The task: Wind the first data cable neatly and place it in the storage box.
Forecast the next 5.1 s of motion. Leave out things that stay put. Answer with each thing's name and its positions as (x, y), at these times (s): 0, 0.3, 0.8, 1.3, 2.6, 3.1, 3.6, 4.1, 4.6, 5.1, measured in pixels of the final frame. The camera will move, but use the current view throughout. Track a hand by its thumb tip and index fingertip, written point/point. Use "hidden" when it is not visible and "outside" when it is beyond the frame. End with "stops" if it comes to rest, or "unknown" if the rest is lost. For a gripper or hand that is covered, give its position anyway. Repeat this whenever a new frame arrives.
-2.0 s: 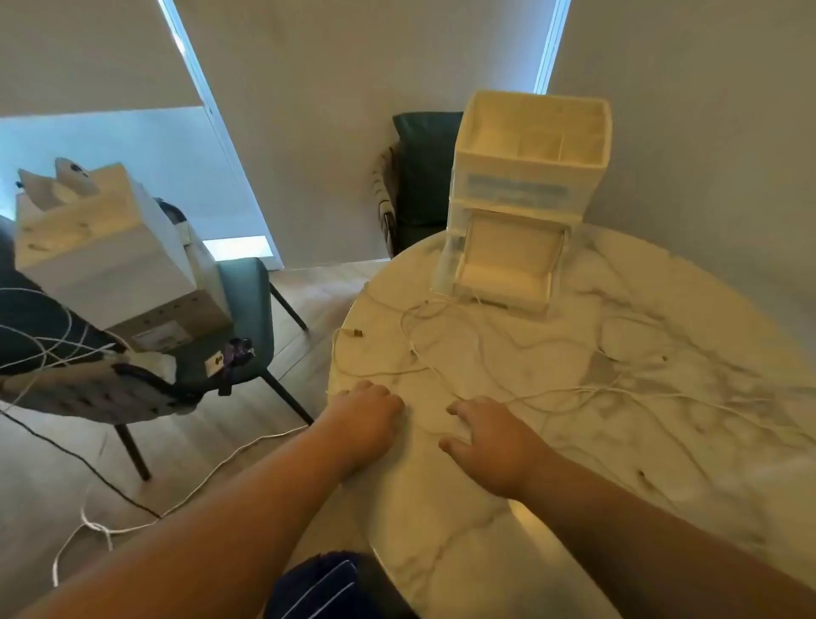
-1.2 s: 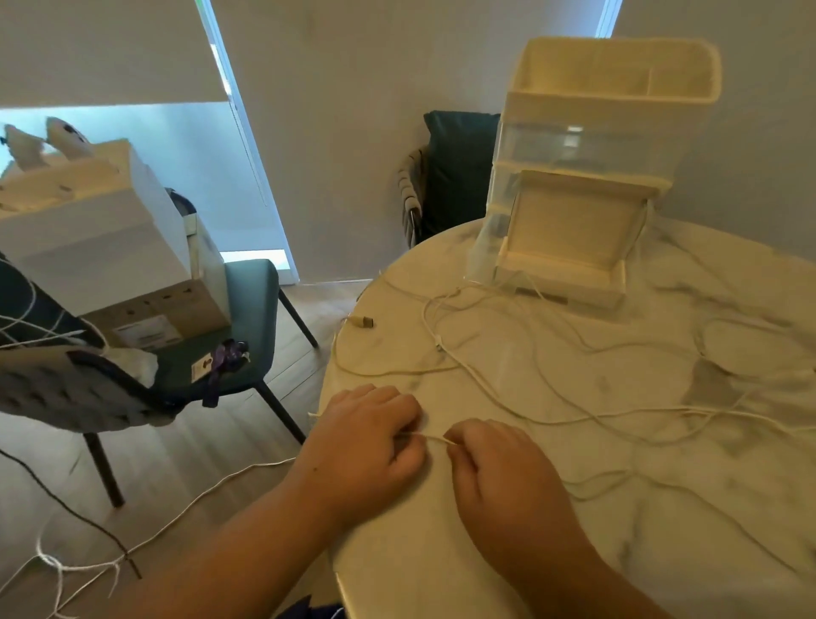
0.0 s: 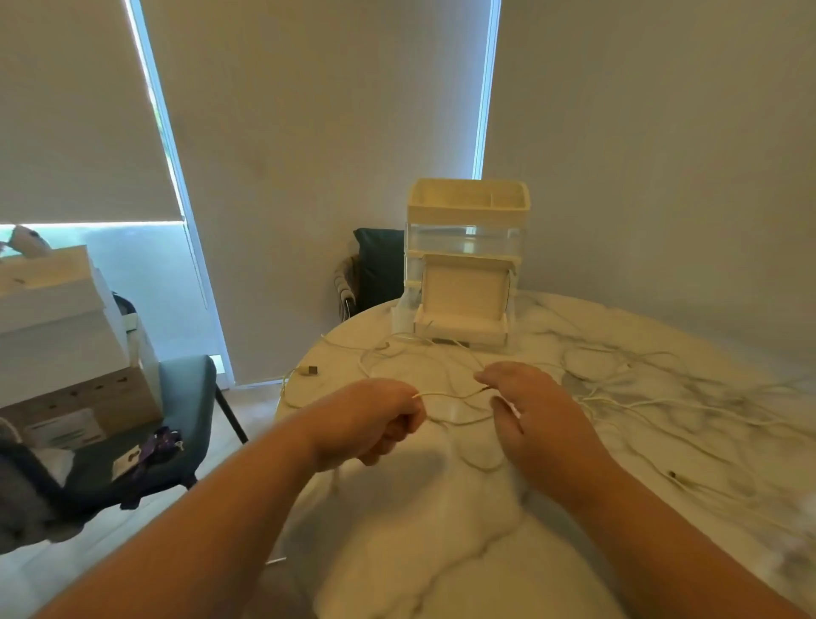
white USB data cable: (449, 396) (523, 358) (515, 369) (524, 366) (538, 352) (519, 324) (621, 431) (522, 377) (574, 404) (569, 443)
left hand: (414, 406)/(408, 430) (506, 386)/(528, 391) (517, 385)/(544, 385) (518, 390)/(536, 385) (515, 368)/(531, 372) (465, 329)/(466, 348) (563, 419)/(575, 433) (465, 324)/(483, 336) (524, 368)/(536, 382) (542, 401)/(549, 407)
right hand: (493, 400)/(473, 376) (541, 366)/(522, 338) (533, 372)/(512, 355) (544, 359)/(529, 346) (561, 367)/(552, 367) (599, 358)/(601, 387) (564, 335)/(526, 332) (583, 423)/(584, 441) (666, 327)/(666, 308) (608, 381)/(589, 349)

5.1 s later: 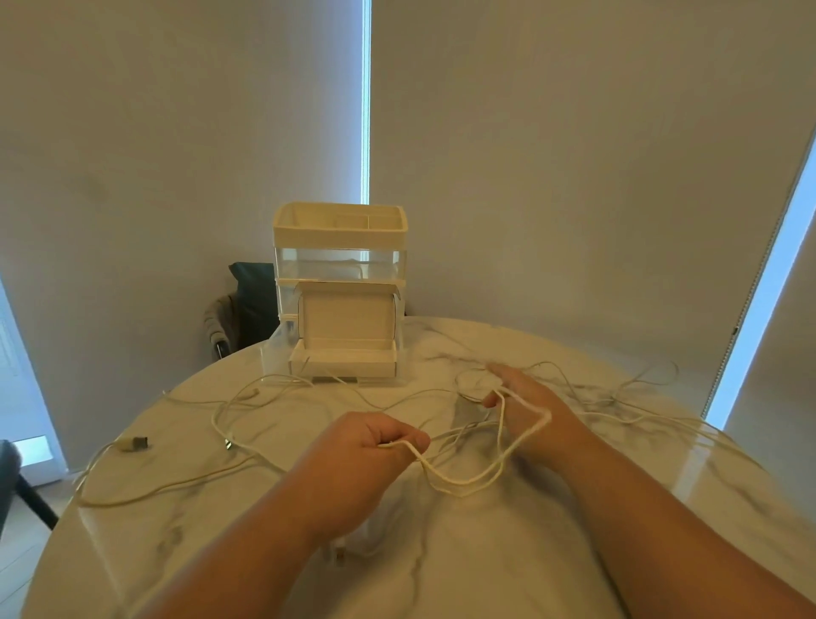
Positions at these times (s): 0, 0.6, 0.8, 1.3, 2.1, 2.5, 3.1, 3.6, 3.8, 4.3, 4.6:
white USB data cable: (462, 482) (328, 487) (342, 486) (411, 375) (404, 435) (412, 410) (423, 417) (428, 411) (428, 413) (440, 384) (449, 424)
left hand: (427, 436)/(435, 442) (378, 421)/(377, 435) (376, 418)/(370, 431) (380, 404)/(390, 410) (388, 401)/(395, 410) (412, 370)/(456, 375) (404, 361)/(439, 361) (411, 360)/(443, 357) (412, 361)/(446, 369) (429, 376)/(452, 385) (427, 369)/(437, 380)
right hand: (497, 400)/(475, 369) (397, 601)/(374, 505) (262, 609)/(331, 518) (458, 382)/(444, 386) (393, 454)/(415, 446) (416, 435)/(410, 406) (433, 434)/(421, 419) (442, 428)/(423, 406) (430, 436)/(416, 420) (459, 382)/(457, 350) (446, 396)/(434, 401)

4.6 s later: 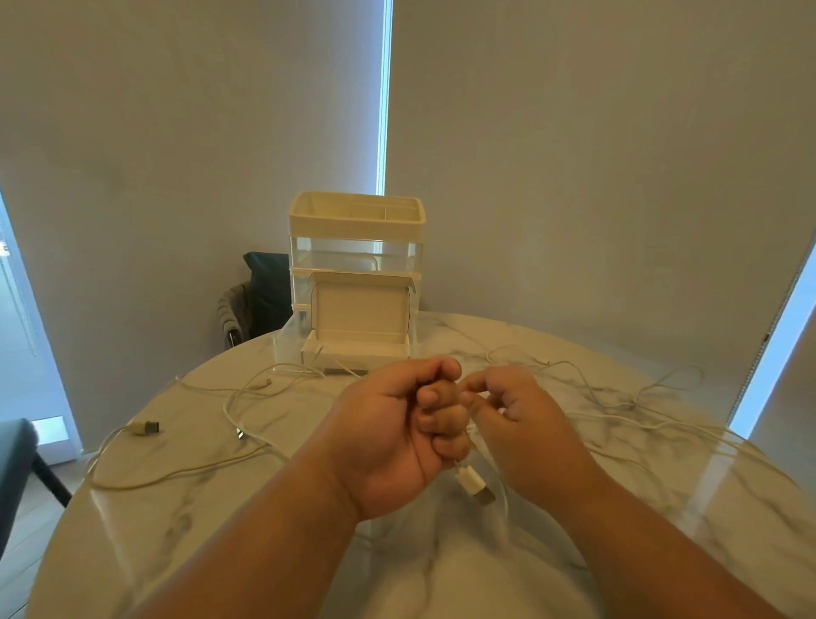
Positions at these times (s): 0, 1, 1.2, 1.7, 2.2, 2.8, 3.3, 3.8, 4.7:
white USB data cable: (467, 421) (399, 411) (425, 410) (456, 412) (458, 414) (468, 387) (461, 393) (413, 387) (405, 403)
left hand: (446, 364)/(458, 375) (389, 333)/(421, 330) (421, 355)/(449, 358) (445, 398)/(468, 434) (453, 421)/(483, 441) (459, 399)/(482, 426) (446, 369)/(459, 385) (400, 338)/(431, 324) (381, 354)/(402, 338)
right hand: (463, 392)/(451, 397) (425, 441)/(416, 456) (445, 407)/(441, 420) (462, 399)/(449, 423) (463, 397)/(451, 403) (488, 382)/(478, 381) (465, 382)/(461, 409) (427, 448)/(431, 480) (426, 413)/(429, 442)

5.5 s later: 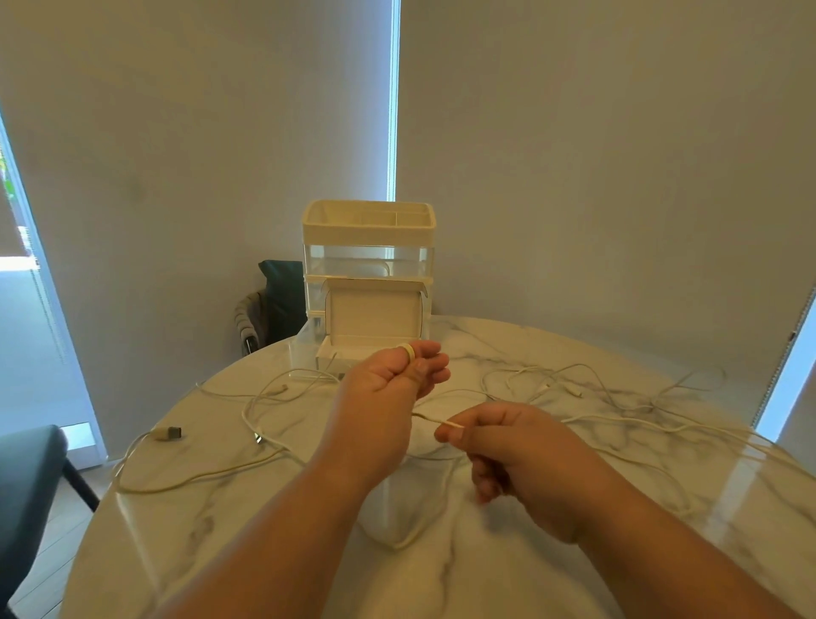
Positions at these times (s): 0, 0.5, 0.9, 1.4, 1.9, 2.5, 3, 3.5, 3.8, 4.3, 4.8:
white USB data cable: (421, 411) (395, 399) (379, 401) (377, 402) (408, 412) (470, 399) (476, 411) (474, 414) (468, 423) (474, 420) (449, 419)
left hand: (421, 360)/(441, 347) (375, 354)/(391, 342) (355, 367)/(369, 357) (353, 357)/(371, 348) (409, 362)/(429, 359) (469, 412)/(477, 438) (472, 423)/(482, 452) (476, 421)/(505, 445) (476, 434)/(504, 444) (487, 427)/(513, 449) (446, 366)/(481, 371)
right hand: (444, 440)/(440, 448) (441, 447)/(429, 461) (441, 450)/(417, 462) (430, 456)/(410, 467) (447, 429)/(427, 441) (478, 391)/(474, 414) (490, 399)/(478, 412) (498, 381)/(490, 376) (502, 384)/(493, 379) (500, 386)/(487, 383) (462, 412)/(450, 435)

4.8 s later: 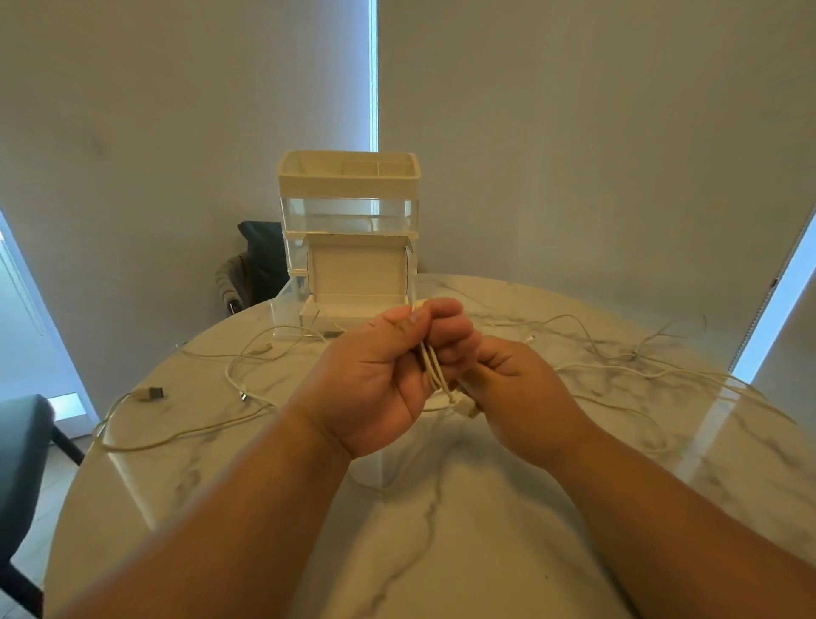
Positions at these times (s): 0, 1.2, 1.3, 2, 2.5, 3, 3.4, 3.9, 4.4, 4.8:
white USB data cable: (432, 365) (385, 351) (377, 350) (425, 337) (441, 384) (453, 377) (456, 367) (456, 363) (452, 365) (412, 353)
left hand: (428, 310)/(464, 313) (367, 308)/(381, 292) (361, 311)/(375, 298) (431, 329)/(451, 339) (456, 383)/(477, 393) (455, 389)/(480, 400) (459, 369)/(479, 406) (456, 363)/(466, 406) (449, 335)/(453, 368) (387, 283)/(406, 283)
right hand: (447, 359)/(434, 382) (405, 406)/(405, 422) (403, 405)/(401, 420) (429, 373)/(420, 387) (455, 360)/(447, 363) (474, 344)/(451, 339) (471, 341)/(467, 345) (468, 350)/(455, 349) (483, 331)/(479, 340) (448, 362)/(437, 377)

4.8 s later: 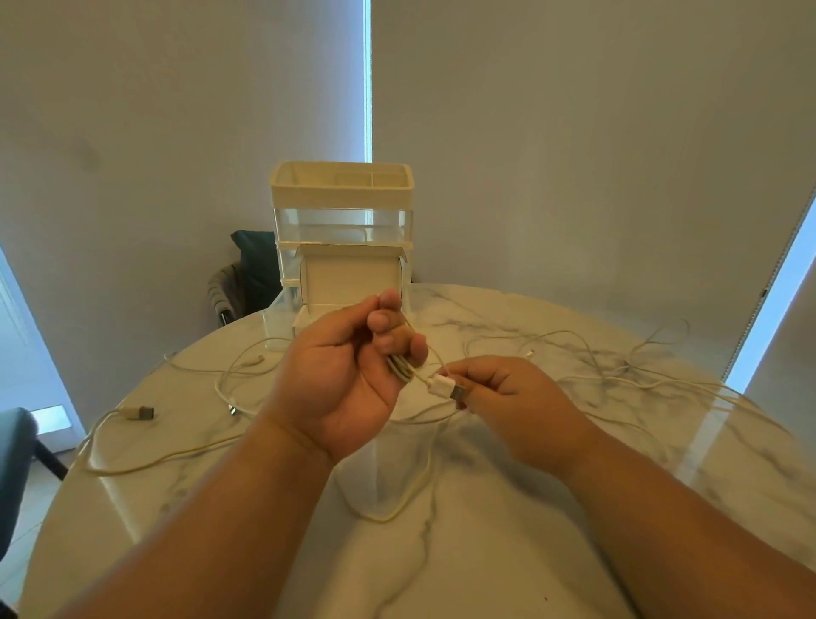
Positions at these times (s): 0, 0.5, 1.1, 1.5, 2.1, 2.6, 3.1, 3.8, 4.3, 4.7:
white USB data cable: (405, 366) (368, 347) (330, 344) (331, 317) (324, 344) (325, 347) (423, 354) (457, 388) (432, 391) (379, 355)
left hand: (380, 296)/(400, 296) (348, 299)/(371, 287) (301, 305)/(318, 290) (299, 278)/(323, 262) (300, 313)/(319, 302) (307, 304)/(318, 291) (428, 345)/(448, 367) (466, 390)/(487, 413) (456, 366)/(482, 399) (355, 302)/(374, 291)
right hand: (442, 375)/(432, 391) (410, 432)/(381, 406) (415, 428)/(393, 428) (387, 450)/(363, 452) (435, 380)/(422, 372) (426, 385)/(411, 378) (455, 343)/(445, 354) (469, 340)/(456, 346) (481, 345)/(461, 343) (439, 391)/(422, 402)

